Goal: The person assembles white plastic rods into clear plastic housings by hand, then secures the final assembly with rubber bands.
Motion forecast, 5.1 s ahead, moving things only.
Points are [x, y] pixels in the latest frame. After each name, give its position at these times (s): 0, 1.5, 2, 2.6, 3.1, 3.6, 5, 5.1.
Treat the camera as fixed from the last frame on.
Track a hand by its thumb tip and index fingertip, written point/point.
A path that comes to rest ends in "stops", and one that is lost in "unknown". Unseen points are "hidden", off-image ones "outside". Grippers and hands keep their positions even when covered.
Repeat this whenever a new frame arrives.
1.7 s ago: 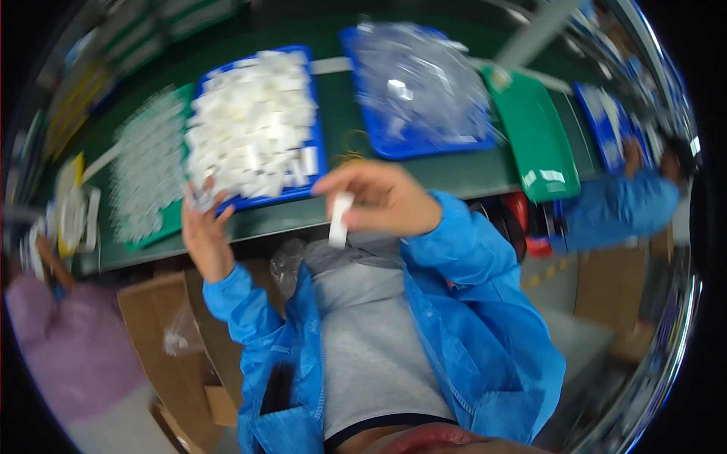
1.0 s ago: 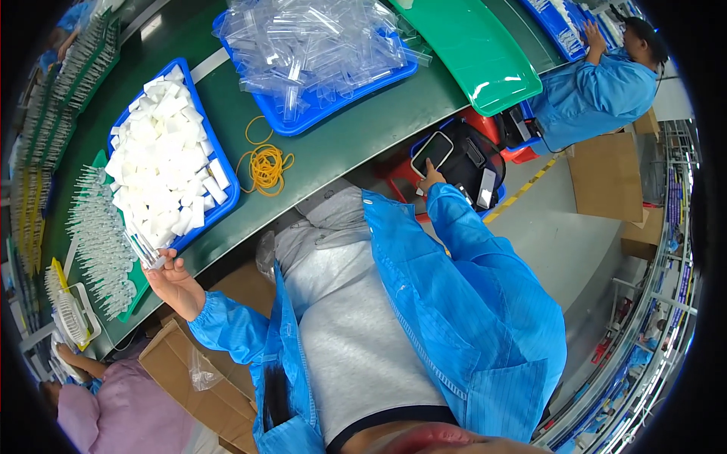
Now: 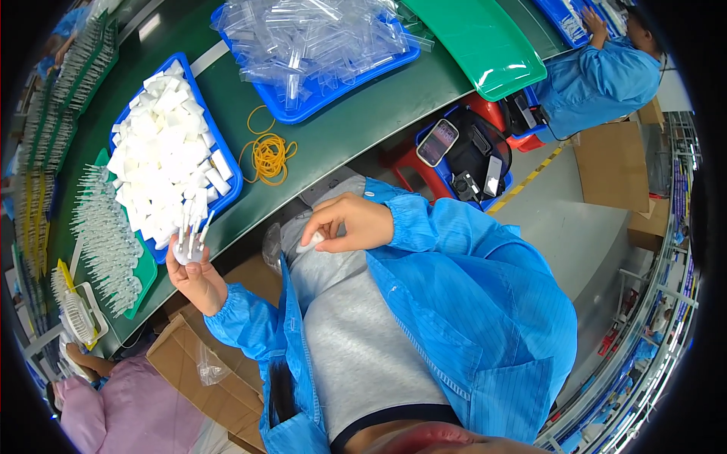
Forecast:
white pronged plastic holder: [190, 244] [234, 252] [240, 247] [238, 248] [243, 249] [243, 257] [280, 219] [281, 220]
white plastic sleeve: [310, 241] [270, 240] [288, 227] [303, 214] [298, 219] [287, 229] [301, 208] [306, 203]
left hand: [189, 264]/[172, 236] [218, 276]/[226, 223] [235, 269]/[235, 218] [232, 269]/[232, 216] [233, 273]/[235, 219] [235, 285]/[236, 229] [271, 237]/[261, 206] [273, 238]/[262, 207]
right hand: [322, 250]/[309, 243] [288, 250]/[262, 230] [304, 239]/[281, 215] [318, 222]/[296, 200] [311, 227]/[299, 217] [304, 236]/[290, 221] [322, 215]/[312, 199] [327, 211]/[318, 197]

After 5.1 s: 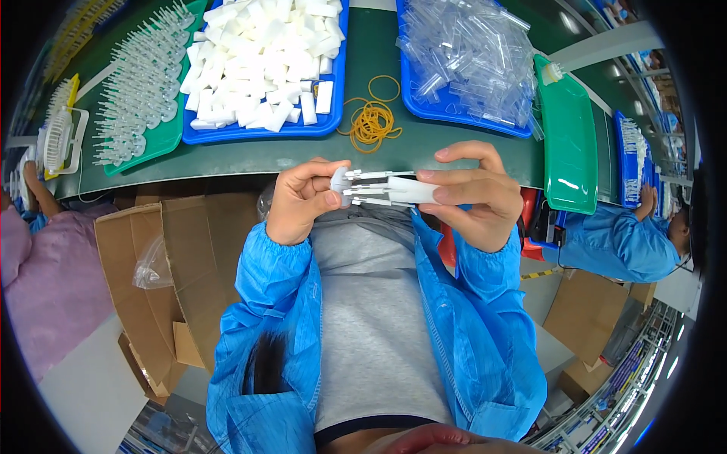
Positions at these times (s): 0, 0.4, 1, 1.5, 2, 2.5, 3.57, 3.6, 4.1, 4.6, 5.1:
white pronged plastic holder: [357, 186] [355, 186] [361, 197] [331, 196] [301, 167] [311, 170] [323, 177] [323, 178] [323, 163] [301, 150] [305, 156]
white plastic sleeve: [413, 191] [412, 198] [374, 207] [335, 208] [310, 175] [322, 179] [337, 190] [337, 192] hidden hidden hidden
white plastic sleeve: hidden hidden hidden hidden [338, 100] [368, 135] [325, 174] [326, 177] [328, 162] [306, 150] [313, 157]
white plastic sleeve: hidden hidden hidden hidden hidden hidden hidden hidden hidden [332, 89] [349, 114]
left hand: [340, 197]/[344, 162] [341, 199]/[345, 164] [354, 214]/[361, 176] [299, 207]/[311, 170] [280, 184]/[280, 146] [295, 188]/[287, 155] [312, 190]/[309, 155] [310, 190]/[309, 154] [302, 175]/[307, 143] [276, 161]/[278, 135] [281, 168]/[279, 136]
right hand: [423, 209]/[433, 194] [425, 216]/[435, 201] [394, 225]/[393, 208] [305, 123]/[284, 109] [343, 115]/[340, 87] [377, 144]/[374, 124] [377, 173]/[348, 166] [376, 173]/[348, 165] [297, 105]/[295, 88] [351, 89]/[338, 77] [368, 104]/[351, 96]

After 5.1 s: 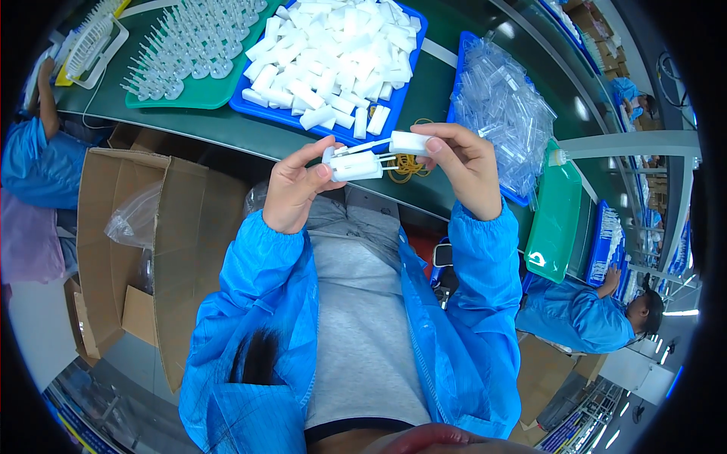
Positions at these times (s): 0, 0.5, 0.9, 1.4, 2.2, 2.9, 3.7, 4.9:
white pronged plastic holder: [350, 163] [353, 166] [358, 180] [368, 189] [351, 164] [347, 157] [372, 177] [343, 163]
white plastic sleeve: [357, 167] [359, 170] [366, 183] [376, 198] hidden hidden hidden hidden
white plastic sleeve: [411, 143] [417, 144] [406, 165] [371, 178] [353, 162] [352, 163] hidden hidden
white plastic sleeve: [378, 119] [378, 119] [378, 119] [378, 119] [385, 118] [415, 147] [376, 169] [347, 150]
left hand: [326, 167]/[331, 137] [333, 174]/[334, 141] [339, 186]/[346, 150] [353, 195]/[360, 162] [332, 171]/[332, 140] [334, 173]/[328, 136] [359, 188]/[362, 146] [330, 180]/[323, 145]
right hand: [431, 141]/[416, 129] [433, 146]/[428, 126] [420, 176]/[419, 157] [394, 192]/[388, 175] [382, 125]/[386, 106] [434, 161]/[431, 136] [405, 169]/[395, 156] [400, 157]/[396, 136]

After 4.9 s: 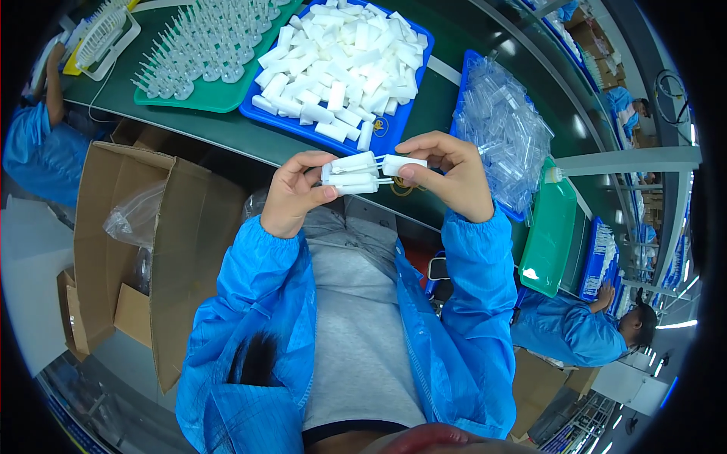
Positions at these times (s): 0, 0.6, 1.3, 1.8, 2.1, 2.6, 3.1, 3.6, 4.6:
white pronged plastic holder: [349, 175] [353, 178] [365, 188] [361, 183] [359, 183] [357, 182] [356, 183] [363, 196] [341, 169]
white plastic sleeve: [353, 162] [359, 166] [372, 176] [367, 170] [365, 170] [364, 170] [362, 172] hidden hidden
white plastic sleeve: [403, 166] [410, 172] [416, 176] [405, 175] [408, 176] [411, 175] [419, 181] [404, 187] hidden
left hand: [335, 191]/[330, 156] [340, 197]/[337, 161] [354, 206]/[353, 171] [350, 199]/[346, 165] [346, 198]/[344, 164] [345, 198]/[344, 163] [342, 199]/[342, 164] [349, 208]/[352, 171] [323, 175]/[329, 148]
right hand: [403, 171]/[401, 151] [411, 171]/[407, 162] [406, 146]/[409, 151] [409, 167]/[399, 156] [421, 182]/[414, 164] [423, 192]/[423, 176] [431, 197]/[431, 182] [420, 200]/[420, 184] [417, 167]/[413, 156]

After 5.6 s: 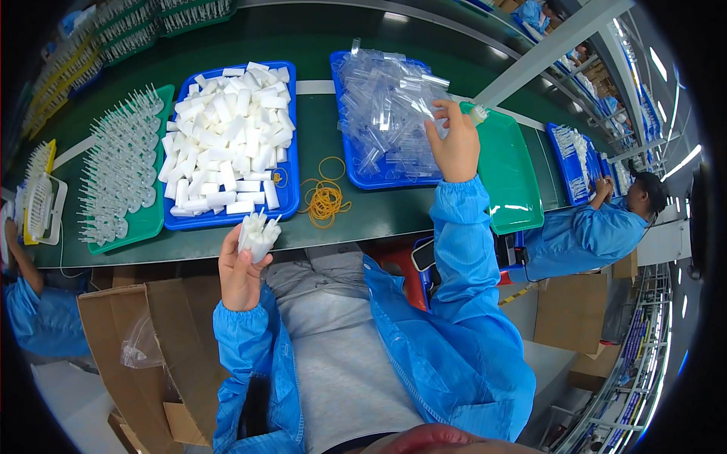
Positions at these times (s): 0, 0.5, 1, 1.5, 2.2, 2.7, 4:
white pronged plastic holder: [258, 237] [285, 239] [285, 239] [281, 247] [291, 244] [293, 246] [283, 239]
clear plastic tube: hidden [327, 202] [306, 203] [301, 194] [303, 201] [307, 225] [452, 205]
left hand: [246, 248]/[243, 222] [279, 254]/[270, 225] [278, 248]/[274, 224] [269, 256]/[266, 231] [280, 254]/[278, 229] [290, 254]/[283, 228] [272, 243]/[270, 221]
right hand: [431, 125]/[438, 106] [342, 205]/[327, 189] [323, 209]/[308, 182] [326, 192]/[311, 168] [329, 202]/[317, 192] [319, 229]/[301, 213] [446, 253]/[430, 264]

